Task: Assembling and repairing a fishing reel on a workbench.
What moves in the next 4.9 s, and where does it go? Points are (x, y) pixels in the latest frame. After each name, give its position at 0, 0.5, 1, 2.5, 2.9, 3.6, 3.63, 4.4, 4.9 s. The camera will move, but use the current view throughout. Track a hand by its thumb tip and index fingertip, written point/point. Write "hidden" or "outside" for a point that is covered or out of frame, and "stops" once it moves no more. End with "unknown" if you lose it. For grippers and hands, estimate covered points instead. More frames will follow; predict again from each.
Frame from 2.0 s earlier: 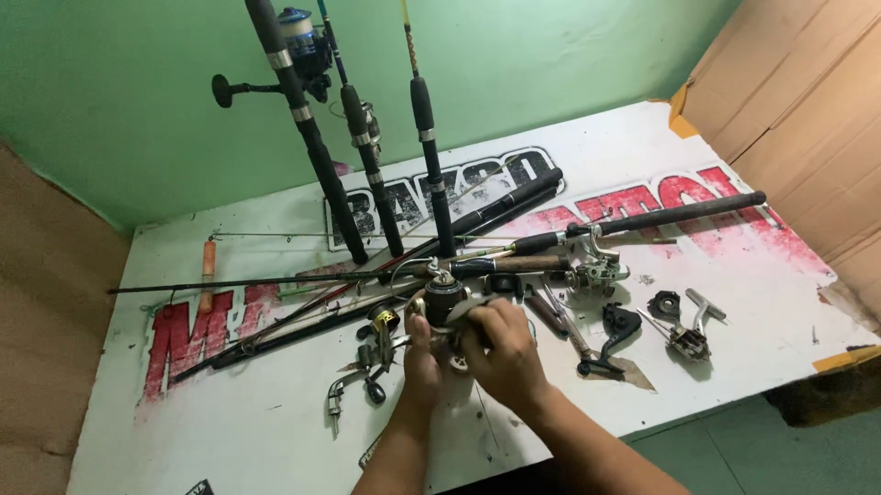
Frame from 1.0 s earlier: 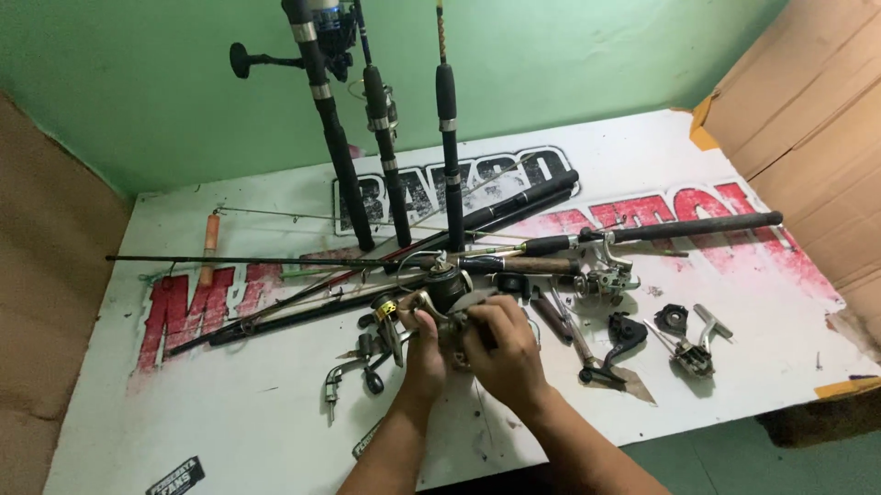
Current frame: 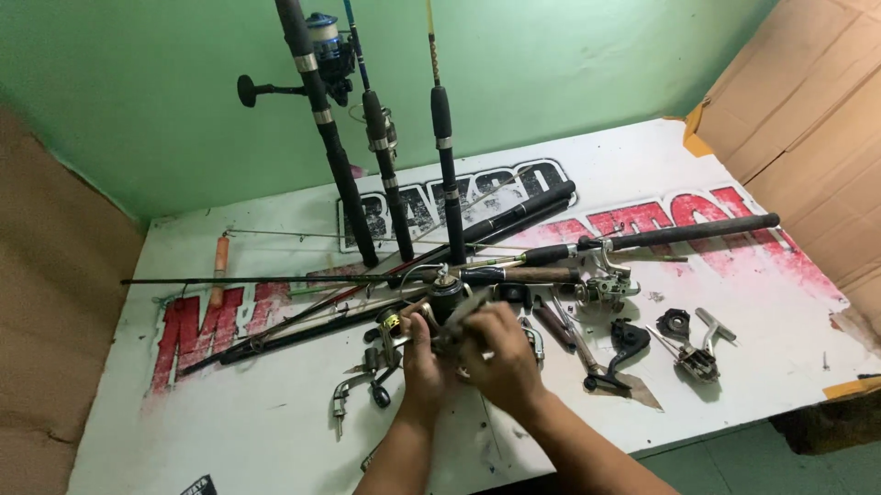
grey piece of sandpaper: (467, 308) (464, 328) (470, 309) (473, 326) (482, 322) (481, 321) (483, 315) (477, 304) (467, 324)
left hand: (410, 320)/(443, 311) (409, 326)/(426, 313) (419, 319)/(429, 314) (455, 330)/(433, 311) (449, 328)/(436, 311) (441, 321)/(434, 302) (443, 322)/(437, 304) (452, 323)/(436, 293) (448, 324)/(437, 293)

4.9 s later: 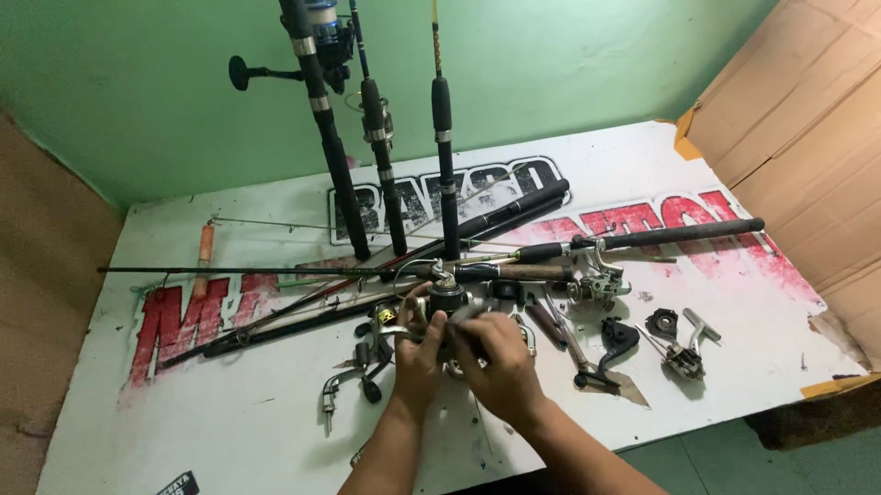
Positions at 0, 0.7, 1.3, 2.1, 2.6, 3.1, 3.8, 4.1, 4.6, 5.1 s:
grey piece of sandpaper: (465, 318) (474, 307) (482, 312) (478, 310) (471, 319) (488, 311) (482, 316) (483, 307) (466, 325) (471, 315)
left hand: (445, 318)/(433, 287) (409, 310)/(439, 295) (416, 312)/(437, 300) (416, 315)/(446, 310) (422, 324)/(439, 282) (445, 321)/(436, 270) (441, 323)/(446, 287) (434, 314)/(454, 296) (436, 319)/(439, 290) (426, 316)/(437, 290)
right hand: (456, 340)/(456, 327) (464, 332)/(465, 320) (478, 327)/(482, 309) (473, 323)/(473, 319) (467, 341)/(467, 329) (482, 330)/(480, 318) (479, 326)/(478, 315) (478, 325)/(479, 310) (464, 349)/(464, 336) (471, 327)/(470, 316)

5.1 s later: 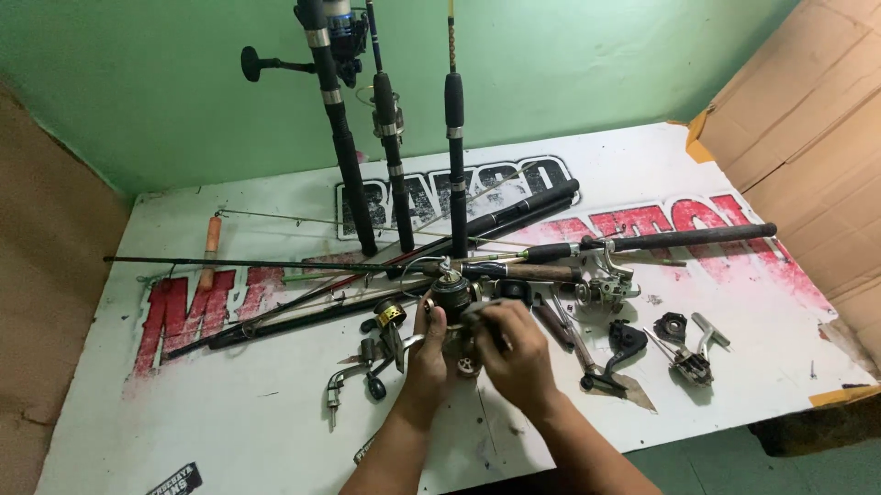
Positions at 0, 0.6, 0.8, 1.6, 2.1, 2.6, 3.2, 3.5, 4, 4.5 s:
left hand: (433, 313)/(444, 287) (442, 312)/(435, 285) (447, 316)/(442, 287) (450, 322)/(443, 288) (452, 317)/(449, 287) (442, 318)/(438, 291) (435, 318)/(439, 292) (434, 319)/(441, 297) (432, 316)/(431, 303) (440, 316)/(436, 301)
right hand: (478, 325)/(477, 313) (464, 336)/(462, 323) (480, 320)/(474, 306) (468, 335)/(467, 326) (479, 321)/(482, 315) (465, 332)/(467, 324) (471, 327)/(471, 313) (477, 324)/(479, 309) (466, 327)/(465, 316) (463, 334)/(463, 319)

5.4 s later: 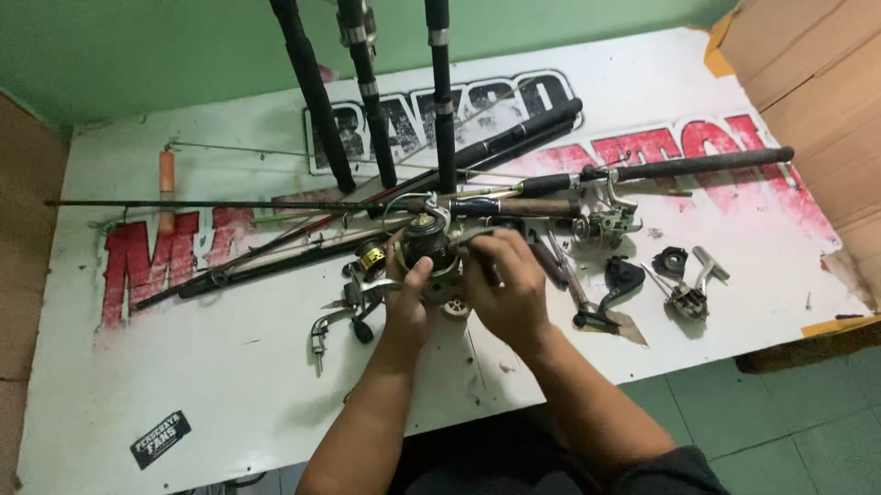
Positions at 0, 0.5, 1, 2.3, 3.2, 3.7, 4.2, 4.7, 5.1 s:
black and silver spinning reel: (431, 254) (423, 261) (430, 263) (432, 249) (439, 255) (444, 256) (439, 260) (442, 267) (447, 231)
grey piece of sandpaper: (474, 238) (463, 263) (470, 253) (468, 256) (480, 231) (446, 270) (481, 249) (463, 263) (486, 219)
left hand: (431, 261)/(414, 227) (417, 266)/(405, 235) (431, 270)/(423, 238) (424, 254)/(424, 224) (426, 252)/(422, 229) (404, 266)/(425, 233) (448, 275)/(429, 239) (471, 275)/(445, 242) (471, 248)/(447, 218)
right hand: (464, 253)/(465, 244) (452, 275)/(452, 271) (463, 263)/(468, 258) (466, 280)/(465, 267) (476, 250)/(476, 242) (440, 291)/(439, 282) (484, 260)/(484, 248) (470, 269)/(463, 257) (489, 224)/(485, 209)

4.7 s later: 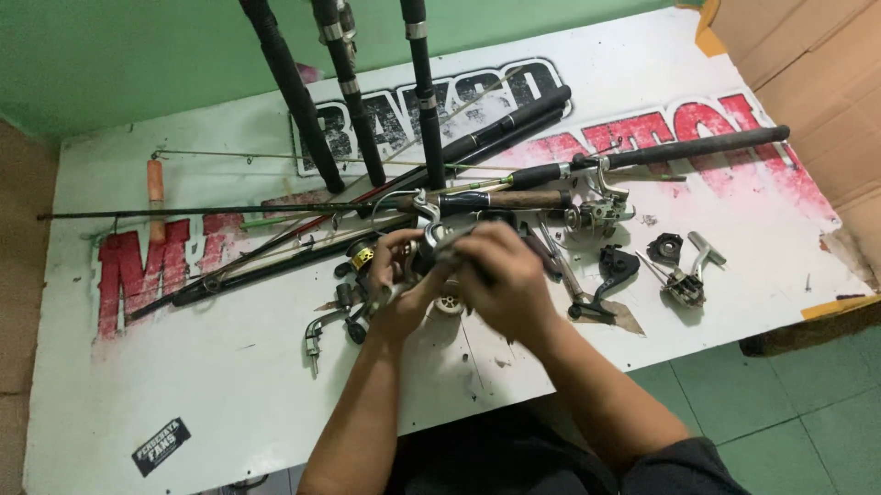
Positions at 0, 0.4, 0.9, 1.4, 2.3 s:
black and silver spinning reel: (429, 256) (433, 220) (423, 236) (434, 222) (426, 224)
grey piece of sandpaper: (449, 250) (470, 205) (468, 212) (481, 199) (465, 209)
left hand: (459, 263)/(431, 231) (457, 236)/(433, 207) (375, 202)/(415, 211) (469, 252)/(417, 191) (463, 239)/(428, 195)
right hand: (456, 257)/(448, 245) (474, 210)/(469, 195) (466, 219)/(456, 203) (475, 206)/(468, 197) (478, 230)/(471, 214)

